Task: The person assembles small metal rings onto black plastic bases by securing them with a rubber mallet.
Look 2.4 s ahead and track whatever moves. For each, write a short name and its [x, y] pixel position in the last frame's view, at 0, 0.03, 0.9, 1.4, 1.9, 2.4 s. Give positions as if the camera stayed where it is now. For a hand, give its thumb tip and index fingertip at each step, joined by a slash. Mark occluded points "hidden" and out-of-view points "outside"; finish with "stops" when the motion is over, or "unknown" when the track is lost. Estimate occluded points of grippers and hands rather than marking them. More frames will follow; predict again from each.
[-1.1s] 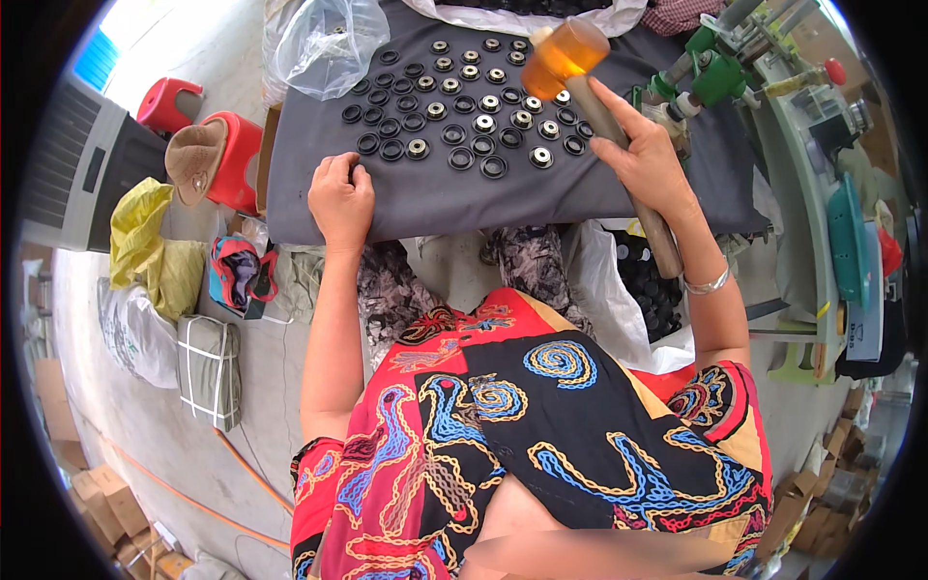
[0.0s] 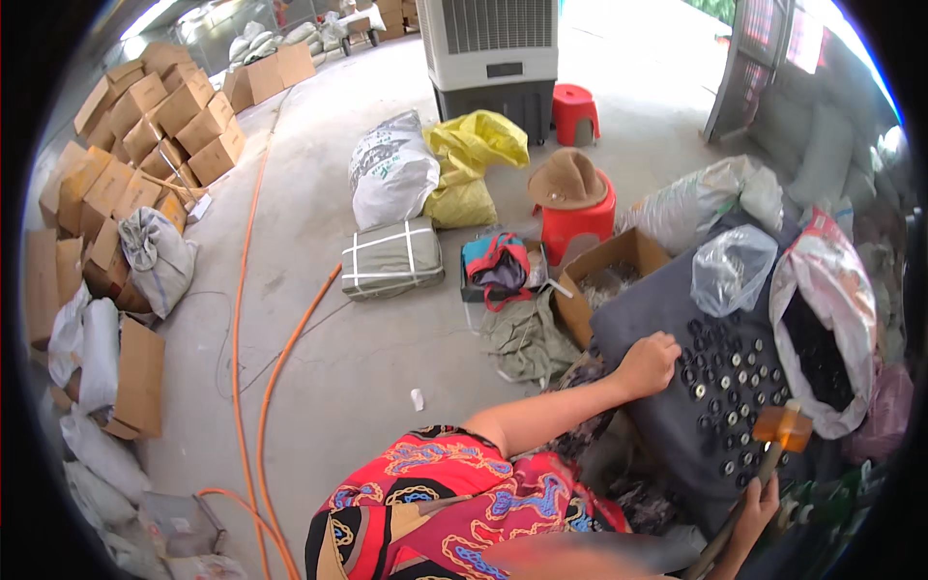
amber rubber mallet with wooden handle: [768, 463] [768, 463] [781, 455] [778, 475] [768, 488] [770, 479]
right hand: [755, 482]/[767, 466] [756, 481]/[763, 467] [768, 473]/[765, 472] [760, 492]/[771, 472] [755, 501]/[780, 480] [756, 491]/[786, 465]

